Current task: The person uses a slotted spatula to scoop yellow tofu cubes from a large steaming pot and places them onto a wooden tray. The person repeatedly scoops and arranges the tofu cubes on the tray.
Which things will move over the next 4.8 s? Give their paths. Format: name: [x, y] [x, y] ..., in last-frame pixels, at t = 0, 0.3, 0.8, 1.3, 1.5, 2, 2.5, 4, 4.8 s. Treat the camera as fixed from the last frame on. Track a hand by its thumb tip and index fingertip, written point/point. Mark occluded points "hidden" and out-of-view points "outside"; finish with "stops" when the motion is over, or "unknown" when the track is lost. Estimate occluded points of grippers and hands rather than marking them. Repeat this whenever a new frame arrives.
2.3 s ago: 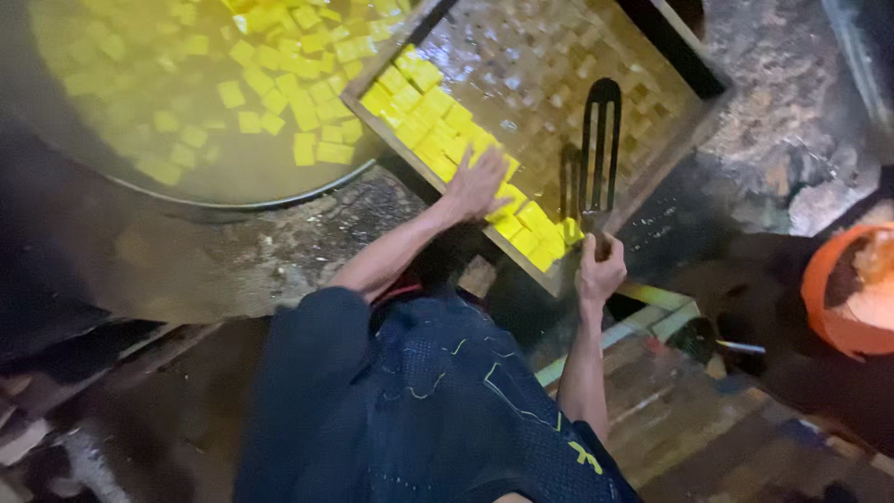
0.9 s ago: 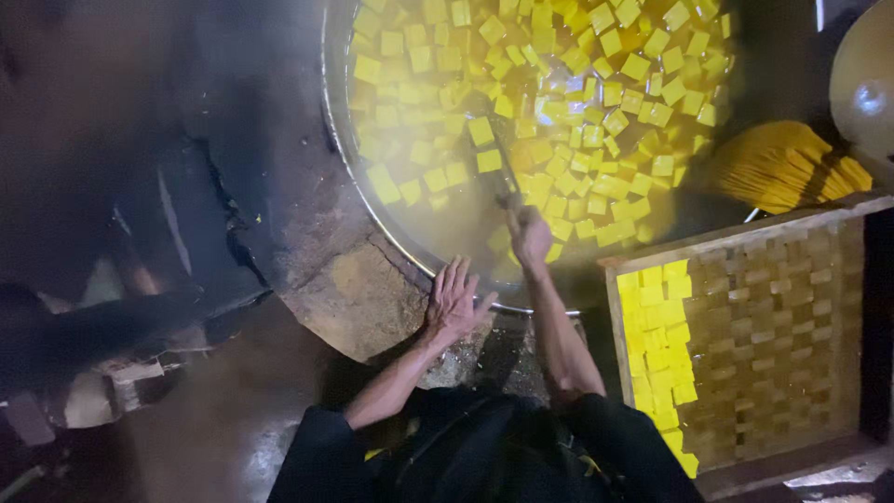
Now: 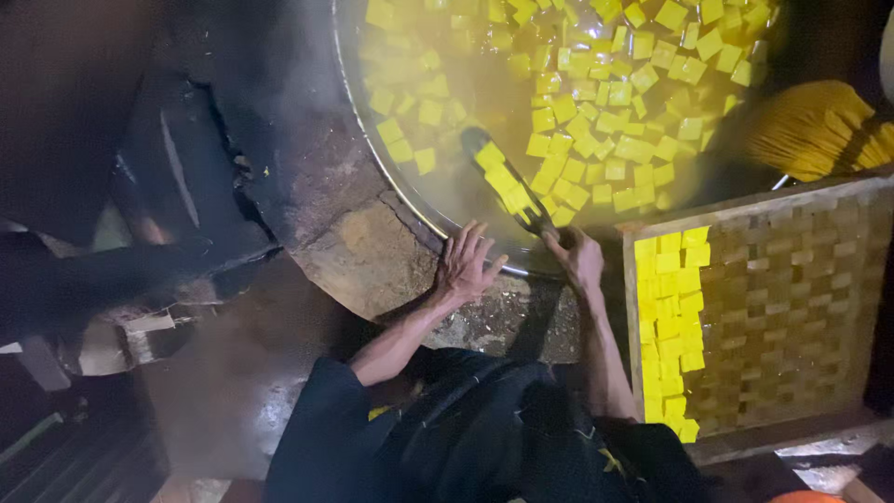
black slotted spatula: [508, 186] [528, 223] [467, 134] [640, 244] [714, 386] [708, 461] outside outside [559, 250]
row of yellow tofu cubes: [503, 179] [501, 208] [454, 111] [649, 238] [726, 370] [719, 451] [707, 473] [709, 464] hidden
left hand: [503, 261]/[489, 242] [503, 263]/[491, 243] [509, 257]/[496, 238] [504, 288]/[500, 277] [523, 309]/[518, 299] [603, 370]/[604, 363] [694, 445]/[710, 439] [693, 455]/[703, 439] [530, 277]/[510, 245]
right hand: [544, 236]/[559, 229] [540, 247]/[555, 243] [495, 188]/[501, 185] [651, 325]/[656, 311] [706, 445]/[721, 437] outside outside outside [573, 282]/[587, 285]

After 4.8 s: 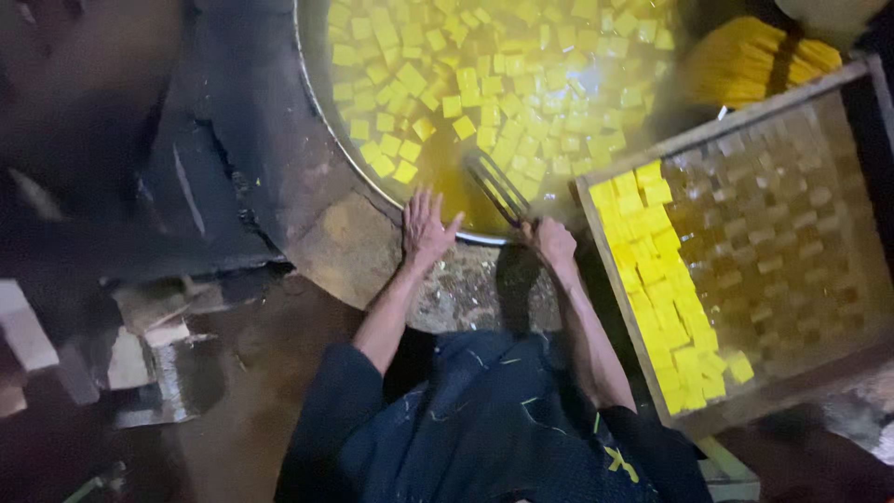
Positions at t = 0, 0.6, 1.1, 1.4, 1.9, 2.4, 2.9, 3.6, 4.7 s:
black slotted spatula: [500, 193] [467, 93] [482, 141] [448, 141] [513, 111] [705, 247] [710, 243] [542, 169] [401, 119]
row of yellow tofu cubes: hidden [467, 72] [489, 147] [445, 133] [505, 92] [693, 218] [674, 198] stops
left hand: [465, 212]/[441, 185] [463, 216]/[442, 196] [462, 213]/[443, 196] [460, 212]/[440, 194] [457, 214]/[436, 197] [478, 221]/[463, 210] [504, 260]/[496, 252] [476, 214]/[462, 195] [469, 198]/[454, 181]
right hand: [519, 221]/[538, 225] [472, 123]/[479, 131] [510, 178]/[523, 185] [468, 163]/[480, 175] [557, 180]/[553, 184] [719, 301]/[718, 310] [695, 291]/[711, 285] [571, 235]/[568, 235] [423, 129]/[433, 133]

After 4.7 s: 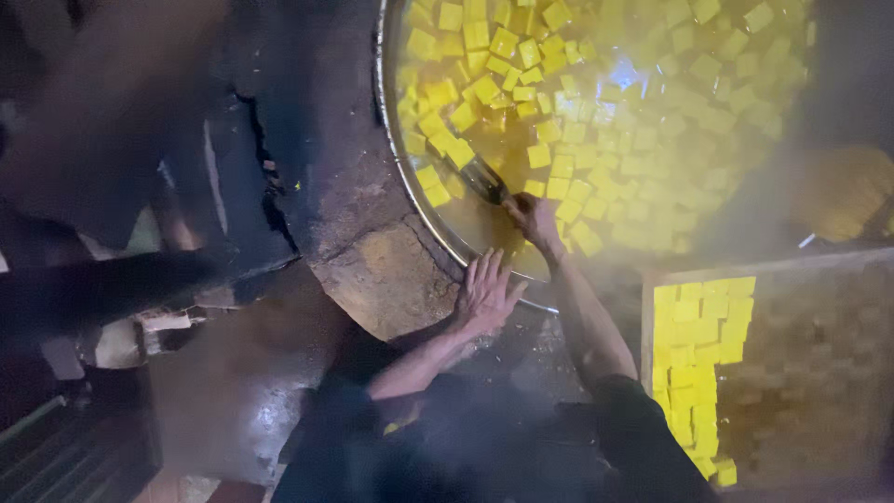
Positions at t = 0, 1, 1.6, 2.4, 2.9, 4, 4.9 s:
black slotted spatula: [472, 170] [550, 174] [719, 367] [726, 456] [727, 482] [733, 465] [575, 221]
row of yellow tofu cubes: [441, 137] [551, 143] [730, 329] [713, 426] [723, 451] hidden hidden
left hand: [525, 283]/[510, 250] [521, 287]/[506, 266] [510, 305]/[502, 289] [629, 389]/[634, 381] [724, 427]/[757, 422] [687, 400]/[687, 379] [497, 283]/[489, 268]
right hand: [495, 194]/[502, 193] [562, 205]/[562, 208] [700, 428]/[715, 423] outside outside outside [575, 250]/[587, 252]

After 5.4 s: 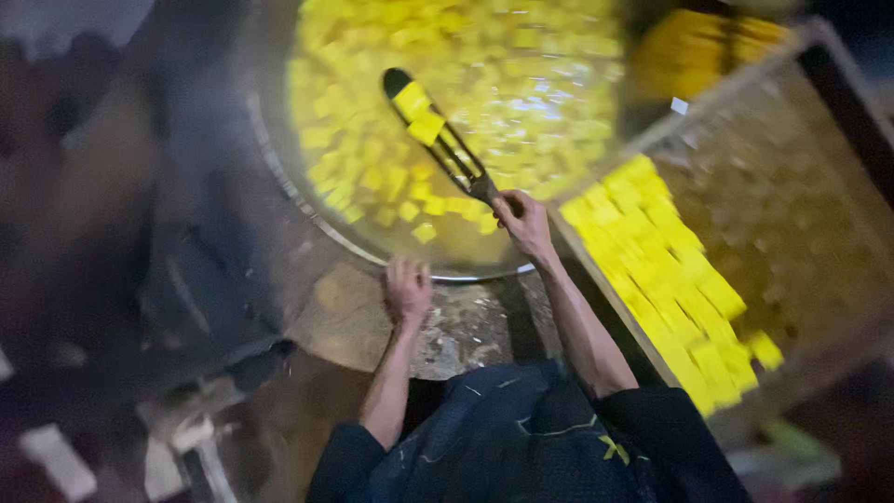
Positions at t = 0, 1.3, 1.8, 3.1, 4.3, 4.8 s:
black slotted spatula: [441, 140] [868, 455] [841, 426] [478, 160] [445, 145] [515, 95]
pair of yellow tofu cubes: [419, 113] [765, 366] [763, 360] hidden hidden hidden
row of yellow tofu cubes: hidden hidden hidden hidden [445, 126] [511, 62]
left hand: [425, 261]/[415, 254] [767, 377]/[800, 352] [754, 392]/[776, 374] [453, 248]/[434, 238] [452, 248]/[437, 243] [455, 251]/[439, 247]
right hand: [491, 198]/[492, 197] outside [849, 489]/outside [481, 171]/[497, 167] [450, 165]/[458, 177] [542, 161]/[535, 170]

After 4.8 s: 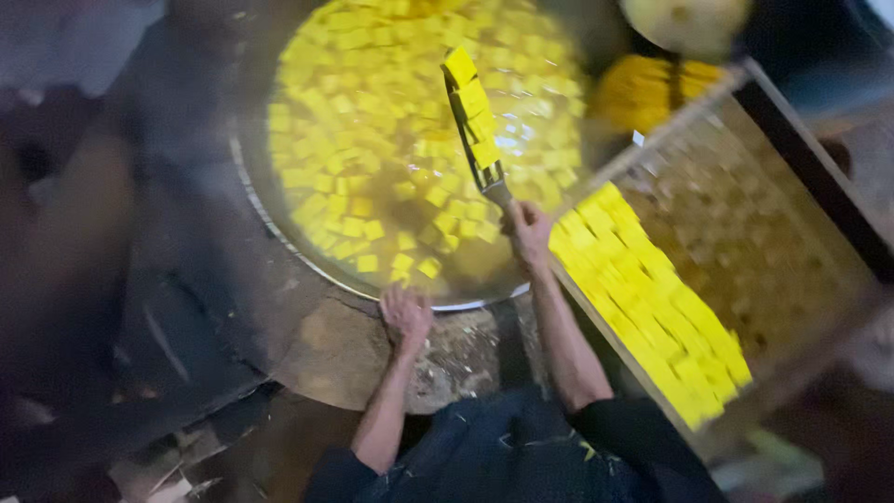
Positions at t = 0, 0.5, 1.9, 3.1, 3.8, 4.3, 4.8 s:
black slotted spatula: [479, 137] [699, 244] [757, 369] [728, 265] [460, 230] [480, 256] [426, 180]
row of yellow tofu cubes: [474, 106] [682, 207] [646, 208] stops
left hand: [430, 285]/[415, 282] [604, 313]/[590, 281] [645, 215]/[695, 191] [614, 240]/[620, 219] [427, 288]/[399, 269] stops
right hand: [508, 196]/[503, 205] [725, 289]/[726, 291] [744, 445]/[758, 438] [734, 333]/[747, 320] [507, 267]/[510, 270] [508, 280]/[531, 286] [444, 214]/[445, 217]

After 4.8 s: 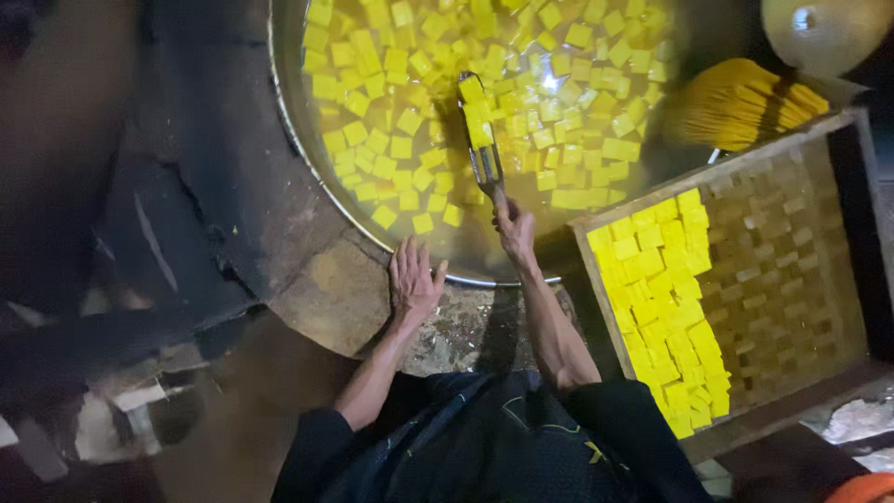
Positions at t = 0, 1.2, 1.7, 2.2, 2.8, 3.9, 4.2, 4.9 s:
black slotted spatula: [483, 144] [756, 355] [697, 287] [492, 215] [469, 143] [468, 158] [483, 167] [501, 181]
row of yellow tofu cubes: [476, 112] [707, 349] hidden hidden hidden hidden hidden hidden
pair of yellow tofu cubes: hidden hidden hidden hidden [453, 91] [469, 159] [486, 171] [499, 180]
left hand: [446, 261]/[424, 237] [600, 340]/[608, 311] [509, 282]/[494, 255] [448, 257]/[427, 238] stops
right hand: [493, 187]/[490, 189] [744, 404]/[760, 405] [686, 358]/[680, 347] [503, 233]/[510, 242] [473, 167]/[476, 189] [487, 203]/[491, 212] [503, 216]/[506, 225] [514, 216]/[527, 221]

